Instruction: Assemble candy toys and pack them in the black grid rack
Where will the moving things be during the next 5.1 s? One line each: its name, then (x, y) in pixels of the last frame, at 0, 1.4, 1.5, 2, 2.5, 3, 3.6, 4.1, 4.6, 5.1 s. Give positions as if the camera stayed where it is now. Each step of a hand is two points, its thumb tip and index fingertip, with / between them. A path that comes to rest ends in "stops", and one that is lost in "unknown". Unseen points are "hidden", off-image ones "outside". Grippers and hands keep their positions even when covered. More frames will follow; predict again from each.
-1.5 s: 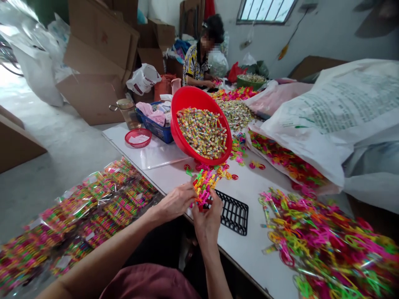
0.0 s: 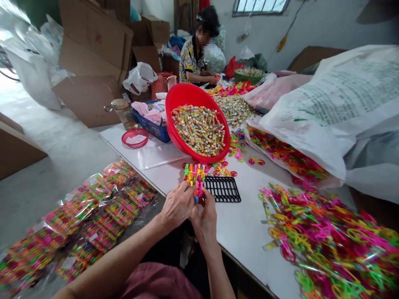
black grid rack: (214, 189) (219, 201) (221, 203) (216, 205) (221, 205) (224, 209) (222, 213) (229, 212) (226, 207) (228, 206)
pink candy toy with blue cap: (199, 193) (202, 200) (198, 206) (198, 206) (198, 206) (198, 206) (198, 206) hidden hidden hidden
pink and green candy toy: hidden hidden hidden hidden hidden (270, 192) (255, 216) (242, 218) (232, 205) (233, 201)
left hand: (193, 194)/(197, 191) (205, 204)/(209, 200) (204, 188)/(209, 183) (213, 187)/(209, 186) (212, 187)/(215, 181) (217, 192)/(219, 192) (217, 192)/(222, 193) (210, 209)/(218, 206) (217, 214)/(215, 216) (215, 213)/(217, 216)
right hand: (199, 206)/(202, 188) (237, 220)/(233, 211) (260, 213)/(258, 205) (271, 210)/(270, 211) (245, 202)/(245, 200) (272, 199)/(270, 198) (221, 207)/(221, 209) (210, 210)/(207, 206) (211, 213)/(206, 208) (210, 213)/(206, 210)

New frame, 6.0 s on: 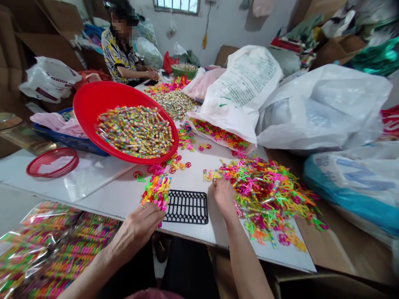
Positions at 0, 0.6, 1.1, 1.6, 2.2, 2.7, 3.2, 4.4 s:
yellow candy toy: (213, 176) (174, 193) (173, 187) (171, 188) hidden hidden hidden hidden
orange and pink candy toy: hidden hidden hidden (214, 180) (202, 183) (194, 195) (196, 215) (194, 217)
left hand: (160, 221)/(167, 218) (171, 196)/(176, 191) (174, 195)/(175, 196) (173, 195)/(174, 196) (190, 185)/(188, 179) (191, 202)/(184, 190) (196, 213)/(194, 209) (197, 213)/(196, 205)
right hand: (217, 183)/(217, 185) (175, 199)/(172, 196) (203, 183)/(200, 177) (213, 190)/(207, 186) (207, 190)/(207, 185) (195, 204)/(195, 200) (197, 225)/(193, 220) (188, 227)/(192, 232)

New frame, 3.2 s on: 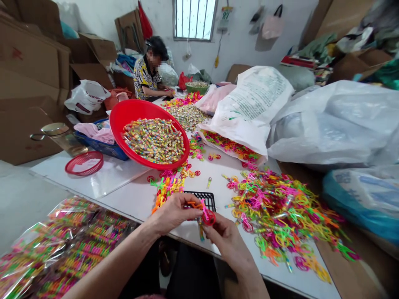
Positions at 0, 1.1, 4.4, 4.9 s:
orange and pink candy toy: (204, 216) (203, 219) (180, 212) (180, 212)
right hand: (205, 225)/(202, 222) (197, 228)/(200, 235) (191, 213)/(188, 204) (189, 226)/(180, 217)

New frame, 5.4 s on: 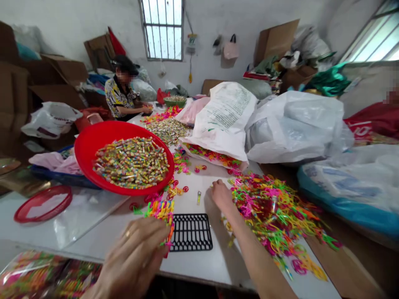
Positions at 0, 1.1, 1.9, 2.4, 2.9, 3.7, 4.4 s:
black grid rack: (178, 232) (179, 238) (186, 239) (186, 239) (173, 241) (178, 240) (178, 242)
yellow and magenta candy toy: hidden (210, 204) (188, 206) (197, 230) (193, 227) (176, 221) (174, 221)
left hand: (157, 244)/(166, 232) (170, 223)/(174, 222) (196, 209)/(193, 196) (199, 238)/(206, 219) (165, 225)/(172, 226) (173, 224)/(179, 217) (176, 225)/(182, 220)
right hand: (217, 190)/(214, 188) (220, 204)/(219, 201) (196, 221)/(197, 222) (192, 254)/(190, 251) (182, 235)/(181, 232) (177, 230)/(172, 225) (181, 224)/(179, 223)

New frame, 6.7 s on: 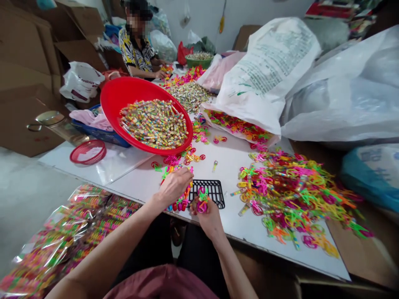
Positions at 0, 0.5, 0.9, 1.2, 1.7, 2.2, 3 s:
black grid rack: (195, 193) (196, 193) (194, 192) (193, 194) (190, 194) (189, 198) (190, 199)
green and magenta candy toy: (208, 187) (194, 202) (191, 196) (189, 196) (186, 201) hidden hidden
orange and yellow candy toy: hidden hidden hidden hidden hidden (223, 176) (201, 185)
left hand: (192, 179)/(194, 180) (193, 183)/(195, 182) (191, 207)/(194, 210) (191, 207)/(197, 204) (162, 172)/(167, 169) (189, 187)/(193, 188) (192, 186)/(197, 183)

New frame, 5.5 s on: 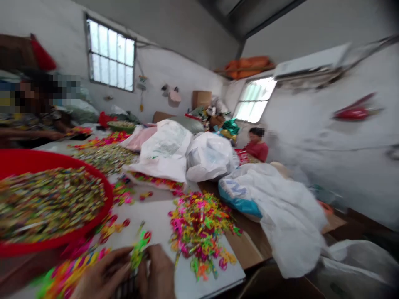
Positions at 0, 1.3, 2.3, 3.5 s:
black grid rack: hidden (98, 297) (108, 292) (109, 293)
lime green candy toy: (139, 249) outside outside outside
yellow and pink candy toy: hidden hidden (153, 240) (119, 261)
right hand: (149, 259)/(146, 258) outside (145, 262)/(146, 261) (184, 232)/(180, 230)

